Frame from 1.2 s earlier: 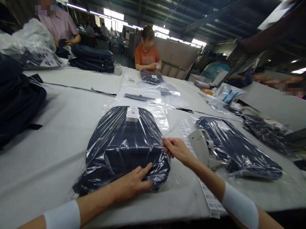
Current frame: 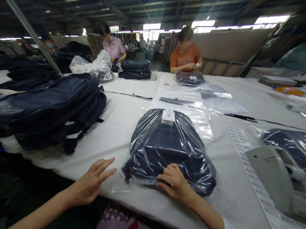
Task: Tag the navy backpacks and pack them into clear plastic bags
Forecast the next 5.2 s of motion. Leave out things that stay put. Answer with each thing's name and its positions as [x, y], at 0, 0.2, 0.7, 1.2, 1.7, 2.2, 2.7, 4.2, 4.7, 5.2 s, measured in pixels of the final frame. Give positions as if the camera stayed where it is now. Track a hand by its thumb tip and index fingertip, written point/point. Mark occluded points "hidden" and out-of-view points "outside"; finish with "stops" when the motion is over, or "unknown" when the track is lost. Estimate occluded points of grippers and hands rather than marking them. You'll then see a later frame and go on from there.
left hand: [98, 178]/[116, 170] [115, 178]/[125, 180] [121, 166]/[121, 175] [104, 159]/[103, 170] [121, 176]/[122, 181] [123, 165]/[116, 174] [131, 192]/[134, 181] unknown
right hand: [158, 182]/[158, 179] [158, 181]/[160, 183] [159, 183]/[159, 181] [160, 179]/[161, 183] [159, 178]/[162, 181] [163, 178]/[153, 175] [155, 195]/[145, 176] outside outside outside

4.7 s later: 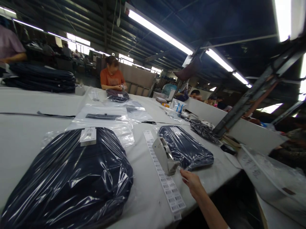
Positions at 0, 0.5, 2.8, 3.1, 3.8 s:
right hand: [180, 169]/[180, 171] [174, 178]/[175, 180] [180, 192]/[182, 197] [178, 195]/[180, 199] [186, 199]/[184, 196]

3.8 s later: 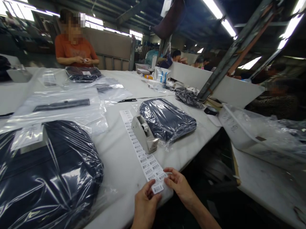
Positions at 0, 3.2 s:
navy backpack in clear plastic bag: [43, 181] [58, 168]
strip of barcode stickers: [141, 153] [73, 108]
left hand: [162, 193]/[157, 180] [28, 165]/[35, 154]
right hand: [164, 176]/[164, 171] [40, 133]/[29, 133]

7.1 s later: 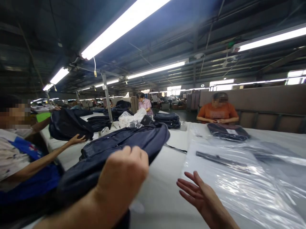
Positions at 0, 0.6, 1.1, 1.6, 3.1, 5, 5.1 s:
navy backpack with hang tags: [112, 159] outside outside outside outside [207, 207] [207, 207]
left hand: [137, 160]/[140, 165] outside outside/[230, 228] outside [242, 219]/[230, 219] unknown
right hand: [196, 169]/[184, 171] outside outside outside [261, 226]/outside unknown

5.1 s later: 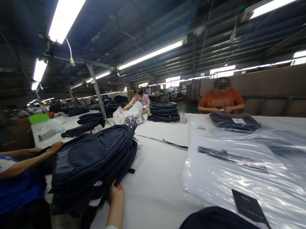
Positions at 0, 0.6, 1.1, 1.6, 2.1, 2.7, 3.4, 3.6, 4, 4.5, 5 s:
navy backpack with hang tags: [215, 221] [215, 221] outside outside outside outside outside outside outside outside outside
stack of navy backpacks: hidden [100, 184] [148, 169] stops

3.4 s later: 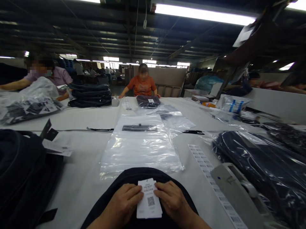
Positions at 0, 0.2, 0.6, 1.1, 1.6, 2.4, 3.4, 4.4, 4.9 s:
navy backpack with hang tags: [142, 207] [141, 215] [141, 220] [141, 216] [148, 187] stops
clear plastic bag: [141, 142] [141, 142] [141, 142] [141, 142] [141, 142] [141, 143] [142, 144] [146, 144] [149, 141]
left hand: [137, 198]/[145, 193] [138, 180]/[141, 174] [141, 191]/[145, 191] [143, 204]/[150, 186] [141, 163]/[142, 162] [140, 143]/[140, 148] [111, 142]/[109, 143] [121, 169]/[116, 177] [119, 161]/[118, 166]
right hand: [159, 192]/[153, 193] [157, 181]/[153, 181] [159, 182]/[155, 179] [158, 195]/[147, 189] [165, 159]/[162, 160] [154, 144]/[159, 148] [174, 149]/[174, 149] [181, 165]/[180, 176] [180, 168]/[181, 178]

